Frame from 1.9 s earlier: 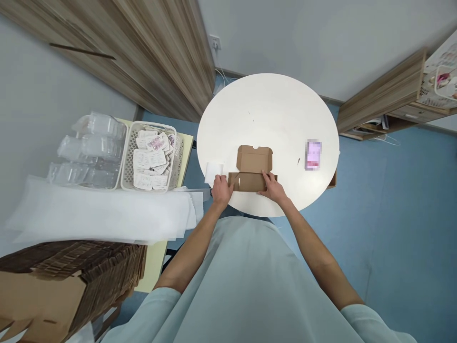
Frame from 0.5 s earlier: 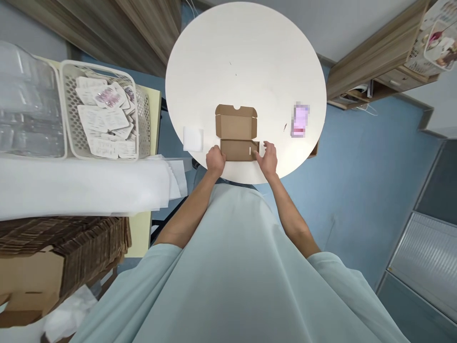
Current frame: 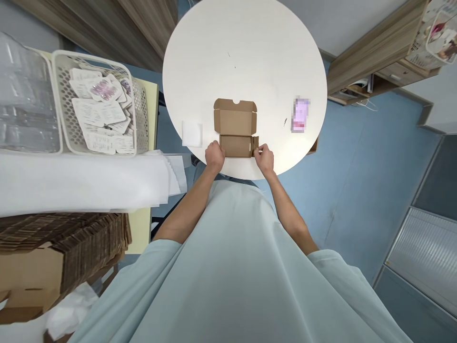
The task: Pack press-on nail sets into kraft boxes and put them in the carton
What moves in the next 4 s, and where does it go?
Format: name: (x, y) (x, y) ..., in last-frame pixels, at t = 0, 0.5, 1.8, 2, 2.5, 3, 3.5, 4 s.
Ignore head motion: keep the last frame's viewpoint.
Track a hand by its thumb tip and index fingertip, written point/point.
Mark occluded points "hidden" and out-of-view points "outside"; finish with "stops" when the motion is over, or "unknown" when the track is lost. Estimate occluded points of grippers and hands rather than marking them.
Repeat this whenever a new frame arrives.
white foam-wrapped packet: (192, 133) (192, 133) (198, 138) (217, 155) (236, 152) stops
left hand: (220, 150)/(222, 148) (219, 152)/(221, 150) (196, 146)/(186, 139) (212, 159)/(203, 152) (229, 151)/(222, 142) (229, 148)/(230, 143) (229, 147)/(231, 144) (225, 115)/(210, 104)
right hand: (256, 149)/(255, 151) (251, 150)/(250, 154) (252, 152)/(251, 157) (239, 153)/(241, 145) (241, 150)/(243, 152) (242, 148)/(243, 152) (242, 146)/(245, 151) (249, 115)/(255, 113)

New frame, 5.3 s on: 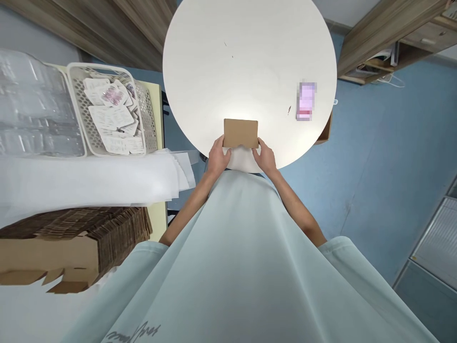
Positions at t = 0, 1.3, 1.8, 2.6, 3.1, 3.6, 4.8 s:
small kraft mailer box: (241, 133) (240, 136) (239, 144) (240, 139) (239, 138) (240, 160) (297, 190)
left hand: (231, 149)/(228, 135) (225, 151)/(228, 144) (223, 143)/(223, 143) (225, 139)/(224, 135) (226, 138)/(223, 133) (232, 167)/(228, 164) (284, 192)/(275, 183)
right hand: (252, 147)/(252, 140) (255, 151)/(253, 144) (256, 141)/(254, 144) (254, 134)/(254, 132) (254, 134)/(253, 131) (252, 164)/(254, 164) (309, 207)/(305, 199)

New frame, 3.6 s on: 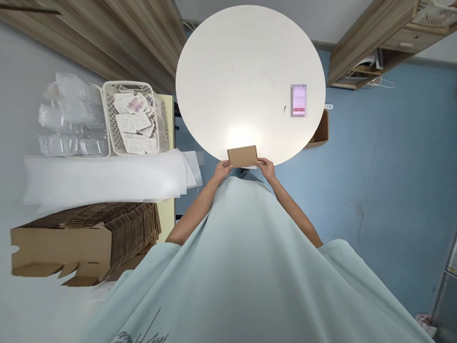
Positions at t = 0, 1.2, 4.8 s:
small kraft mailer box: (243, 156) (296, 177) (314, 117)
left hand: (235, 164)/(232, 162) (285, 180)/(277, 174) unknown
right hand: (254, 159)/(256, 160) (312, 193)/(308, 189) (315, 120)/(314, 119)

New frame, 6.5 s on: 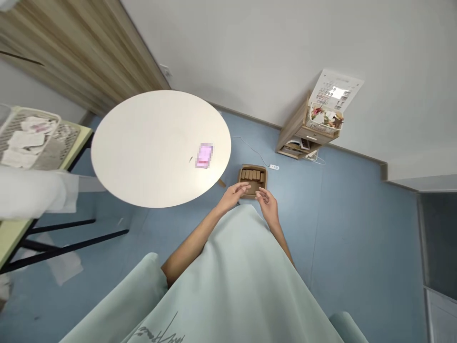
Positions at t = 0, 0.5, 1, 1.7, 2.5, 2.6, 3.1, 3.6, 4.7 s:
left hand: (249, 188)/(250, 184) (207, 228)/(212, 223) (61, 274)/(80, 265) outside (11, 159)/(16, 159) (22, 157)/(26, 156) (38, 155)/(42, 158) (4, 158)/(14, 162) outside
right hand: (256, 192)/(257, 188) (218, 225)/(221, 217) (90, 262)/(113, 245) outside/(16, 215) outside/(3, 176) outside outside outside/(2, 175) outside

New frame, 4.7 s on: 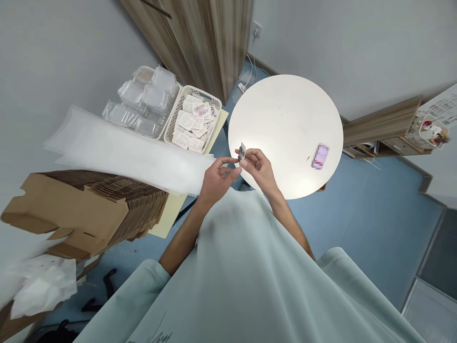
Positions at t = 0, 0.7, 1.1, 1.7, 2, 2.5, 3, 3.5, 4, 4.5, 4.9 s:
white card of dark press-on nails: (241, 153) (240, 158) (237, 161) (233, 156) (234, 155) (236, 159) (234, 164) (233, 156) stops
left hand: (242, 167)/(237, 163) (232, 161)/(227, 172) (227, 170)/(237, 169) (239, 171)/(229, 150) (235, 168)/(229, 149) (224, 162)/(223, 158) (222, 168)/(239, 164) (235, 169)/(228, 152) (226, 157)/(224, 154) (224, 153)/(227, 155) (229, 157)/(225, 150)
right hand: (239, 160)/(242, 155) (247, 161)/(245, 167) (245, 161)/(243, 169) (233, 163)/(240, 162) (240, 158)/(242, 160) (244, 158)/(247, 160) (242, 160)/(243, 163) (231, 162)/(236, 161) (243, 152)/(246, 156) (244, 154)/(246, 156) (242, 164)/(246, 155)

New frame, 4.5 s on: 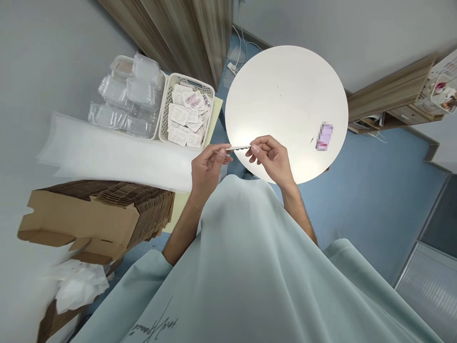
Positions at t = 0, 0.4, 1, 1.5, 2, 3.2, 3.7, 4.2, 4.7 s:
white card of dark press-on nails: (239, 148) (239, 148) (243, 154) (242, 152) (248, 155) stops
left hand: (227, 147)/(230, 148) (234, 151)/(227, 143) (236, 157)/(229, 152) (230, 152)/(225, 147) (242, 153)/(232, 140) (230, 165)/(228, 157) (185, 152)/(178, 144) (130, 119)/(103, 109) (133, 122)/(96, 107)
right hand: (250, 146)/(251, 148) (248, 158)/(250, 147) (250, 151)/(252, 148) (253, 156)/(251, 153) (259, 162)/(257, 157) (255, 165)/(256, 162) (238, 156)/(239, 153) (204, 153)/(209, 148) (202, 156)/(210, 152)

